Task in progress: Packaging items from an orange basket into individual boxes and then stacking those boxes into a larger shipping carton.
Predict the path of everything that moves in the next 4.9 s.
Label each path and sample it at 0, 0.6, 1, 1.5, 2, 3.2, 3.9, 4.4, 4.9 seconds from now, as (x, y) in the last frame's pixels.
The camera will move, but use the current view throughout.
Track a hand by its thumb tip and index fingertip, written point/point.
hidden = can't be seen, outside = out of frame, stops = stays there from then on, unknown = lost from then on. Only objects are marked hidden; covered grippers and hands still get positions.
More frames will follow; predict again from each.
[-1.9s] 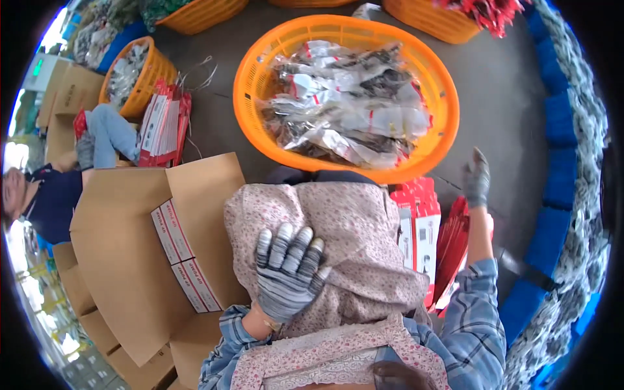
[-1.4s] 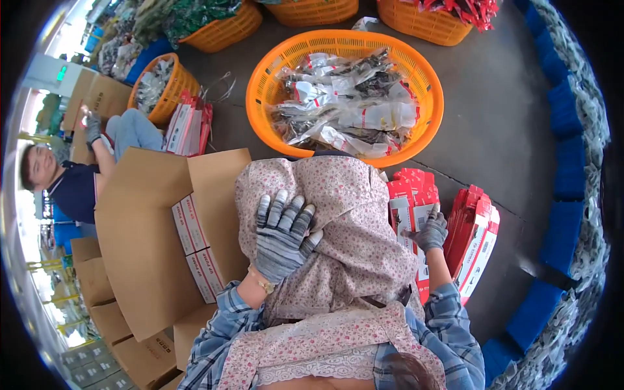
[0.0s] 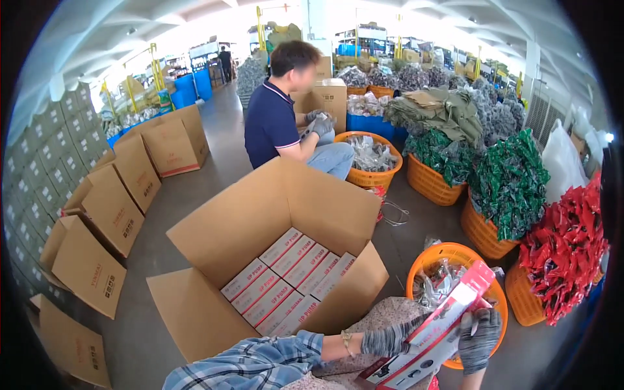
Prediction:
red and white pump box: (434, 331) (440, 334) (444, 346) (445, 349) (445, 357) (432, 349) (408, 344) (365, 338) (340, 348)
left hand: (421, 348)/(433, 310) (451, 361)/(469, 313) (445, 348)/(457, 311) (459, 341)/(468, 314) (459, 331)/(465, 311) (448, 309)/(453, 301) (326, 385)/(338, 379) (344, 389)/(356, 379) (144, 267)/(147, 261)
right hand: (464, 322)/(477, 311) (466, 320)/(492, 294) (460, 334)/(466, 331) (493, 327)/(497, 315) (483, 339)/(484, 328) (484, 337)/(483, 324) (404, 366)/(433, 338) (410, 364)/(437, 338) (421, 358)/(442, 328)

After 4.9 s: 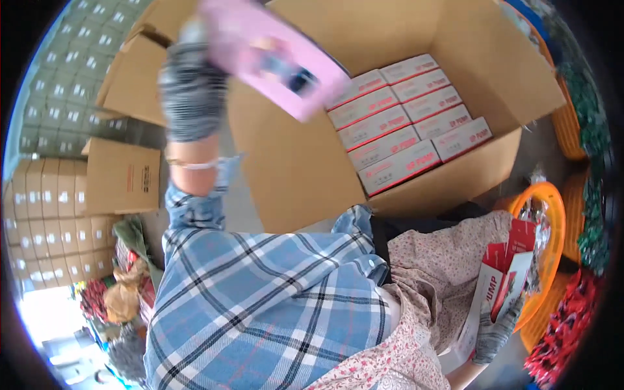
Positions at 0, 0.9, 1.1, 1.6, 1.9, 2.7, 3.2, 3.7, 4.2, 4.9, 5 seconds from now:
red and white pump box: (499, 291) (512, 293) (510, 291) (500, 302) (525, 319) (497, 223) (494, 230) (522, 245) (563, 246) (568, 314) (557, 321)
pump part in clear plastic bag: hidden hidden hidden hidden hidden (495, 272) (490, 273) (490, 271) (504, 345) hidden hidden
left hand: (206, 46)/(215, 38) (317, 244)/(314, 245) (311, 243)/(309, 243) (240, 219)/(239, 218) (187, 114)/(185, 109) (569, 176)/(561, 181) (564, 183)/(557, 195) (565, 253)/(571, 235) (582, 256)/(599, 234) (551, 332)/(580, 302) (540, 346)/(570, 332)
right hand: (487, 305)/(523, 292) (507, 302)/(538, 283) (503, 300)/(535, 281) (496, 312)/(530, 295) (520, 328)/(550, 316) (507, 286)/(511, 285) (489, 302)/(492, 297) (492, 300)/(497, 305) (484, 355)/(489, 355) unknown

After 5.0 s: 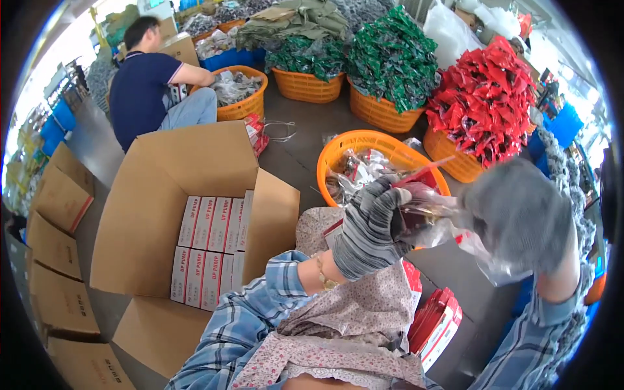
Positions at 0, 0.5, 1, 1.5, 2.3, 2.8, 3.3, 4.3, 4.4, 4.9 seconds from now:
red and white pump box: (400, 210) (367, 198) (367, 229) (365, 222) (372, 228) (208, 201) (235, 217) stops
pump part in clear plastic bag: (449, 224) (365, 201) hidden hidden hidden hidden hidden hidden hidden hidden
left hand: (422, 231)/(410, 197) (355, 215)/(348, 183) (355, 230)/(352, 193) (363, 252)/(351, 215) (355, 262)/(331, 215) (203, 193)/(199, 189) (218, 258)/(217, 254) (217, 202)/(217, 201) (244, 197)/(243, 193) (240, 216)/(239, 210)
right hand: (467, 229)/(473, 203) (410, 183)/(406, 154) (377, 247)/(384, 205) (377, 251)/(376, 221) (394, 268)/(375, 229) (428, 227)/(437, 212) (446, 302)/(456, 301) (429, 312)/(429, 312) (421, 312)/(421, 313) (403, 315)/(420, 316)

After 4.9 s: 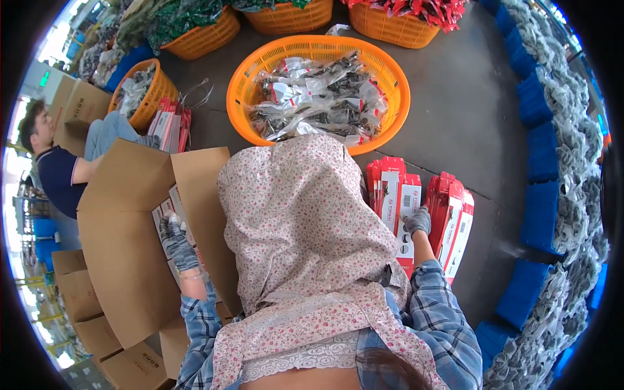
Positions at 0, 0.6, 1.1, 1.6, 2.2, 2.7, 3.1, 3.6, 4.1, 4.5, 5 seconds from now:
red and white pump box: (401, 213) (466, 124) (246, 184) (235, 203) (240, 222) (241, 244) (251, 249) (236, 260) (238, 263) (252, 249) (175, 238)
left hand: (172, 218)/(169, 213) (158, 192)/(163, 168) (245, 185)/(227, 155) (254, 213)/(247, 166) (264, 199)/(210, 153) (255, 240)/(182, 193) (236, 192)/(218, 159) (201, 193)/(201, 169) (219, 207)/(213, 184) (241, 227)/(221, 194) (126, 202)/(150, 163)
right hand: (399, 217)/(420, 210) (501, 126)/(498, 117) (259, 138)/(259, 120) (177, 205)/(160, 170) (230, 169)/(240, 126) (263, 258)/(252, 165) (247, 187)/(253, 150) (232, 176)/(234, 169) (229, 187)/(230, 179) (258, 216)/(245, 193) (206, 201)/(180, 172)

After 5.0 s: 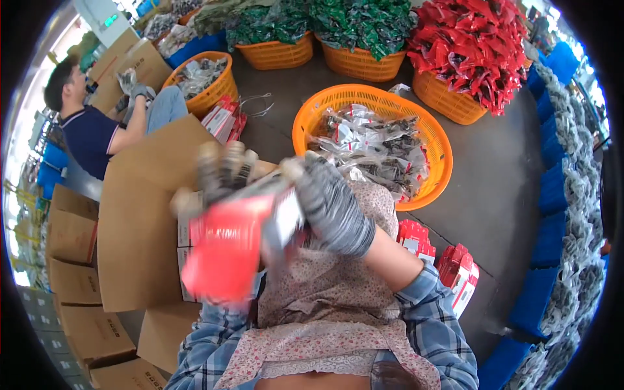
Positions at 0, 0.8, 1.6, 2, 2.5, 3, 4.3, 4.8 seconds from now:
red and white pump box: (249, 234) (267, 119) (294, 150) (293, 144) (261, 159) (274, 155) (242, 179) (193, 199)
pump part in clear plastic bag: hidden (364, 169) (443, 154) (371, 130) (286, 149) (292, 156) hidden hidden
left hand: (206, 182)/(246, 156) (177, 191)/(195, 167) (302, 131)/(260, 103) (336, 155)/(284, 109) (278, 172)/(251, 125) (289, 167)/(265, 127) (265, 206)/(251, 185) (220, 213)/(207, 198)
right hand: (289, 212)/(280, 178) (358, 167)/(359, 162) (463, 191)/(459, 194) (486, 158)/(497, 141) (311, 129)/(303, 83) (288, 160)/(301, 119) (299, 195)/(277, 176) (332, 187)/(331, 135)

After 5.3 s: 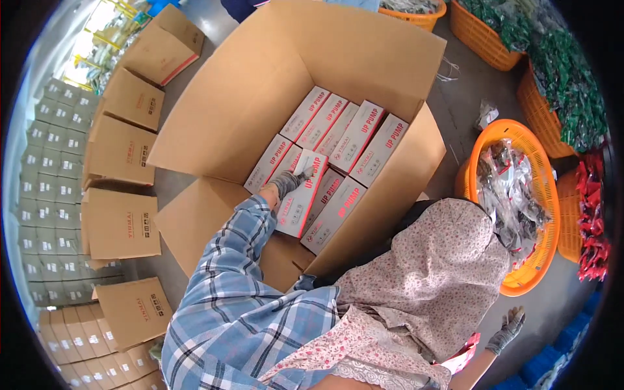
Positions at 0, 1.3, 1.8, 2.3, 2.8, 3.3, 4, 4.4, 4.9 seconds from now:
red and white pump box: (301, 192) (323, 197) stops
red and white pump box: hidden hidden (441, 321) (437, 340) (514, 287) (491, 289) (500, 328) (488, 346) (471, 326)
left hand: (312, 175)/(300, 178) (344, 152)/(338, 145) (300, 186)/(311, 180) (325, 137)/(327, 127) (514, 286)/(542, 249) (485, 290)/(509, 254) (489, 336)/(538, 264) (489, 356)/(535, 314) (499, 317)/(522, 305)
right hand: (522, 312)/(522, 307) (485, 335)/(483, 337) (451, 331)/(452, 335) (450, 343)/(448, 347) (526, 313)/(541, 307) (522, 286)/(538, 279) (546, 336)/(566, 314) (490, 353)/(506, 337) (521, 311)/(516, 300)

